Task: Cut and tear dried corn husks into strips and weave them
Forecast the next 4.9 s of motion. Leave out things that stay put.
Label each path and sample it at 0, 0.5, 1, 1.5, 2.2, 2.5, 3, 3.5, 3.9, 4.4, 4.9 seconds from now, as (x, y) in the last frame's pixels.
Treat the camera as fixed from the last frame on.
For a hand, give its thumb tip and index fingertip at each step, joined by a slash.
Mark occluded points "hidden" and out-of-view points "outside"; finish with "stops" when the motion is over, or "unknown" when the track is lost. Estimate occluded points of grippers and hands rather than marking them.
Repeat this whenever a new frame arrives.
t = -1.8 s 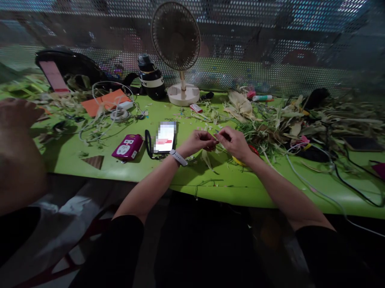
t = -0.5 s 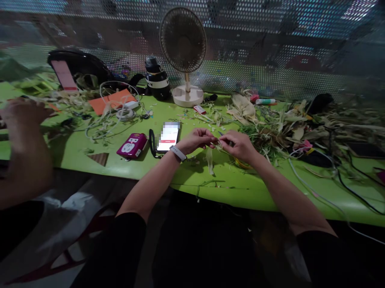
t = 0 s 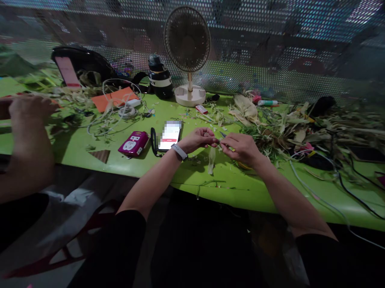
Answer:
pale corn husk strip: (212, 154) (213, 153) (218, 152) (218, 149) (219, 152) (219, 154) (219, 154) (220, 154) stops
left hand: (218, 141)/(213, 137) (219, 142)/(213, 135) (216, 140)/(211, 133) (214, 140)/(213, 138) (214, 142)/(215, 142) (214, 142)/(218, 140) (216, 142)/(218, 140) (216, 142)/(219, 139) (215, 137)/(216, 134) (222, 142)/(217, 144) (219, 145)/(218, 146)
right hand: (222, 145)/(220, 146) (223, 148)/(217, 139) (218, 142)/(218, 140) (221, 138)/(219, 138) (221, 138)/(219, 138) (220, 139)/(218, 138) (221, 140)/(219, 138) (219, 140)/(219, 139) (222, 138)/(222, 137) (220, 141)/(220, 140) (222, 141)/(219, 142)

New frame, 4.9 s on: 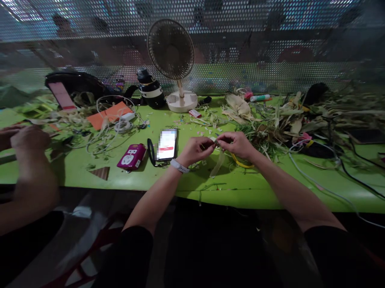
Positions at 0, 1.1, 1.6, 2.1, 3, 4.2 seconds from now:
left hand: (215, 147)/(215, 148) (217, 150)/(215, 151) (214, 149)/(214, 152) (212, 146)/(212, 149) (209, 139)/(209, 141) (210, 141)/(209, 142)

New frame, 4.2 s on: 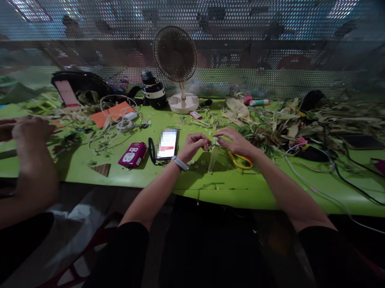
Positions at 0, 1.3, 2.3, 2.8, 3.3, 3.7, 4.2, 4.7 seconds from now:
left hand: (209, 142)/(208, 143) (207, 139)/(206, 141) (209, 144)/(208, 145) (211, 140)/(209, 143) (216, 141)/(214, 138) (212, 134)/(208, 148) (215, 139)/(209, 145) (216, 140)/(213, 146)
right hand: (216, 142)/(214, 140) (217, 137)/(219, 142) (214, 142)/(219, 144) (215, 143)/(217, 147) (217, 143)/(219, 146) (219, 141)/(221, 145) (218, 141)/(220, 144) (217, 145)/(220, 148)

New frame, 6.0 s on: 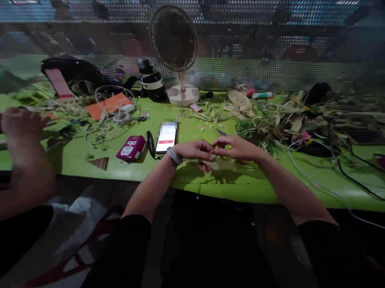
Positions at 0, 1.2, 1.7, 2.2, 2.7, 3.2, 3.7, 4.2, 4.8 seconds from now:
pale corn husk strip: (218, 163) (214, 139) (214, 139) (210, 139) (211, 140) (213, 133) (216, 144) (220, 142) (217, 138)
left hand: (216, 164)/(213, 164) (213, 129)/(210, 129) (214, 130)/(211, 132) (212, 127)/(208, 135) (205, 125)/(205, 125) (208, 130)/(208, 127) (213, 131)/(214, 133) (213, 132)/(216, 120) (220, 144)/(222, 126)
right hand: (212, 155)/(211, 152) (215, 133)/(220, 134) (212, 136)/(219, 134) (214, 135)/(218, 136) (218, 130)/(220, 132) (216, 133)/(218, 125) (221, 143)/(216, 137) (227, 125)/(222, 124) (217, 131)/(219, 130)

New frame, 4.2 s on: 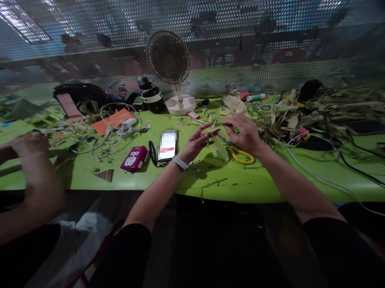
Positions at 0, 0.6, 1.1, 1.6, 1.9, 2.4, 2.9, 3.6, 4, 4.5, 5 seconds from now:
pale corn husk strip: (219, 145) (215, 141) (219, 141) (220, 142) (221, 143) (216, 140) (215, 142) (223, 143) (215, 144) (212, 149) (213, 136)
left hand: (211, 135)/(213, 125) (219, 147)/(219, 129) (216, 139)/(214, 133) (219, 140)/(215, 141) (221, 144)/(214, 139) (218, 139)/(210, 133) (207, 136)/(211, 134) (218, 146)/(213, 140) (209, 142)/(210, 140) (217, 139)/(213, 146) (215, 132)/(212, 140)
right hand: (224, 128)/(219, 127) (215, 134)/(217, 134) (222, 123)/(224, 125) (219, 126)/(222, 127) (220, 126)/(222, 126) (213, 138)/(216, 136) (217, 139)/(216, 138) (225, 139)/(221, 139) (217, 146)/(218, 145) (218, 137)/(217, 137) (215, 138)/(211, 132)

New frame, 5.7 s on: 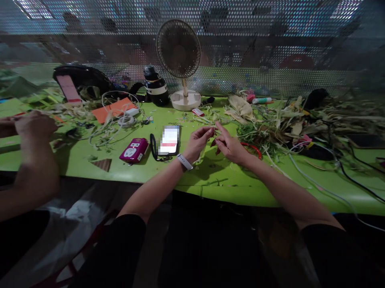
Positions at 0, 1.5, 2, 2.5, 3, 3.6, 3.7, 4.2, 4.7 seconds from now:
pale corn husk strip: (215, 132) (217, 141) (208, 142) (213, 148) (216, 139) (214, 142) (215, 139) (222, 138) (220, 138)
left hand: (216, 130)/(214, 131) (215, 129)/(216, 131) (212, 129)/(212, 126) (213, 129)/(210, 127) (216, 133)/(214, 133) (213, 131)/(214, 131) (213, 132)/(213, 132) (221, 143)/(221, 143) (218, 137)/(218, 143)
right hand: (215, 144)/(210, 124) (223, 131)/(219, 130) (210, 147)/(209, 145) (211, 149)/(213, 146) (222, 133)/(219, 133) (220, 142)/(211, 138) (215, 145)/(207, 145) (221, 135)/(222, 134) (216, 134)/(220, 136)

